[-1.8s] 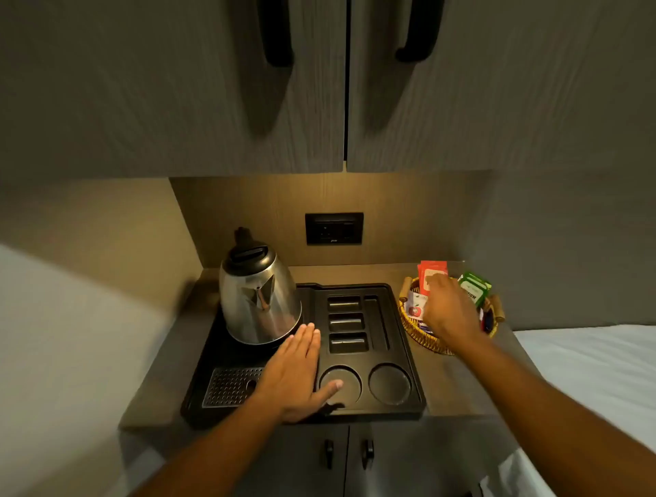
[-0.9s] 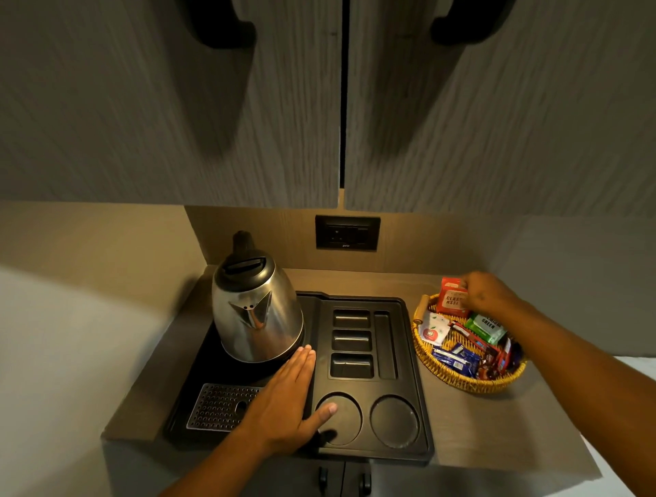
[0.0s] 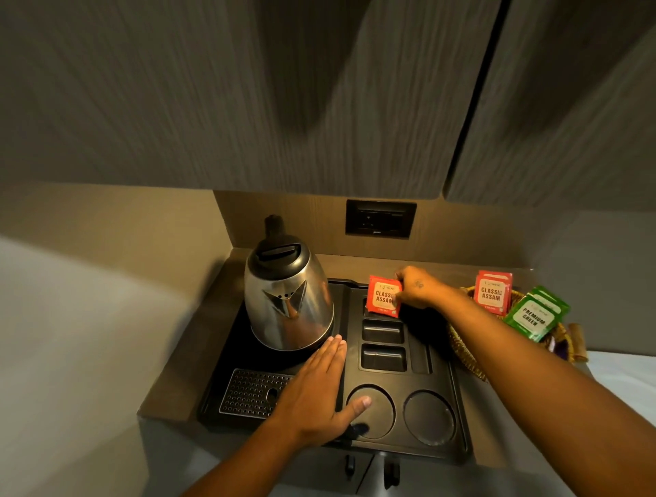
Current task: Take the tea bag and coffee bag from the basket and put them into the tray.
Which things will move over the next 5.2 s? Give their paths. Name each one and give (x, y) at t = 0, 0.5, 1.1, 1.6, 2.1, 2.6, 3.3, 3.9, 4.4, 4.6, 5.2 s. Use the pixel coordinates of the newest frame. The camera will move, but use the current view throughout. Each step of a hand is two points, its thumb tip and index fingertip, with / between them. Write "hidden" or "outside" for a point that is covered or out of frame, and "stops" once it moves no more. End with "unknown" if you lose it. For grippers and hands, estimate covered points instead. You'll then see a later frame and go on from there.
green Premium Green tea bag: (533, 318) (531, 314) (538, 301) (383, 321) stops
white sachets with red logo: (473, 323) (473, 323) (473, 323) (473, 323) (471, 324) (451, 314) (388, 354) stops
blue sachets: (495, 357) (495, 357) (495, 357) (495, 357) (495, 357) (495, 357) (481, 349) (420, 315) (416, 318) stops
red coffee stick sachets: (513, 335) (513, 335) (513, 335) (513, 335) (513, 335) (513, 335) (513, 335) (513, 335) (513, 335) (511, 326) (506, 300)
right hand: (393, 300)/(392, 288) (517, 322)/(545, 300) (536, 289)/(538, 288) (379, 310)/(378, 307) (477, 323)/(476, 307) (456, 311)/(456, 311) (483, 362)/(492, 350) (409, 311)/(423, 308) (408, 320)/(421, 315) (460, 309)/(460, 311) (506, 307)/(513, 319)

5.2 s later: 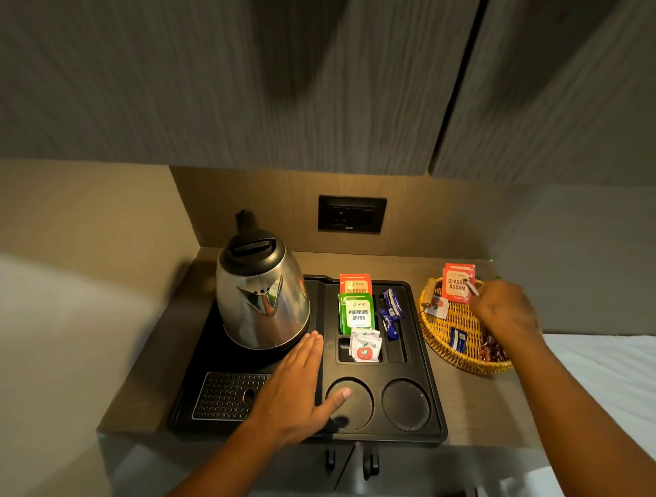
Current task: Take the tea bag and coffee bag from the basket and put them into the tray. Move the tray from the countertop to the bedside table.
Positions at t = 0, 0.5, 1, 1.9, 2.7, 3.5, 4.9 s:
red Classic Assam tea bag: (356, 285) (356, 285) (356, 285) (346, 269) hidden hidden outside
green Premium Green tea bag: (357, 313) (357, 313) (357, 313) (349, 296) hidden hidden outside
white sachets with red logo: (365, 346) (365, 346) (365, 346) (358, 332) hidden hidden outside
blue sachets: (391, 312) (391, 312) (391, 312) (387, 289) hidden hidden hidden
red coffee stick sachets: (473, 288) (394, 338) (394, 340) (392, 320) hidden hidden outside
black plastic tray: (316, 356) (316, 356) (317, 357) (302, 343) hidden hidden outside
steel electric kettle: (261, 290) (261, 290) (261, 290) (238, 267) outside hidden outside
left hand: (350, 388)/(322, 329) (350, 389)/(323, 331) (229, 351)/(223, 349) (182, 307)/(185, 334) outside unknown
right hand: (472, 295)/(479, 307) (391, 334)/(394, 340) (415, 336)/(421, 355) (426, 315)/(429, 332) unknown

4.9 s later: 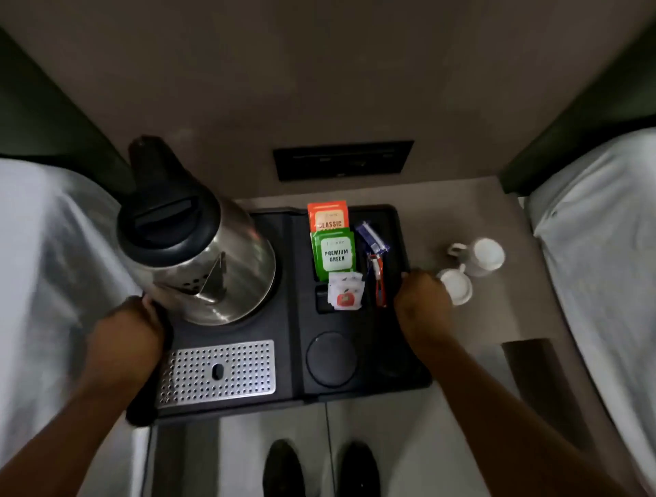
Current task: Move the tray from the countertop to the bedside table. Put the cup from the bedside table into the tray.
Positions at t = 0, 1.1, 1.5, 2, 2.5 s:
white sachets with red logo: (345, 291) (346, 274) stops
red coffee stick sachets: (378, 280) (376, 264) stops
black plastic tray: (284, 310) (296, 284) stops
steel electric kettle: (200, 251) (231, 238) stops
white cup: (454, 287) (454, 287) (463, 290) (337, 324) (343, 320)
white cup: (482, 256) (482, 256) (486, 259) (379, 319) (381, 318)
left hand: (148, 318)/(150, 335) (417, 335)/(381, 299) (465, 309)/(457, 272) (355, 341)/(333, 300) (363, 340)/(329, 289)
right hand: (410, 270)/(409, 284) (495, 269)/(502, 225) (471, 275)/(492, 240) (363, 336)/(388, 295) (360, 342)/(396, 289)

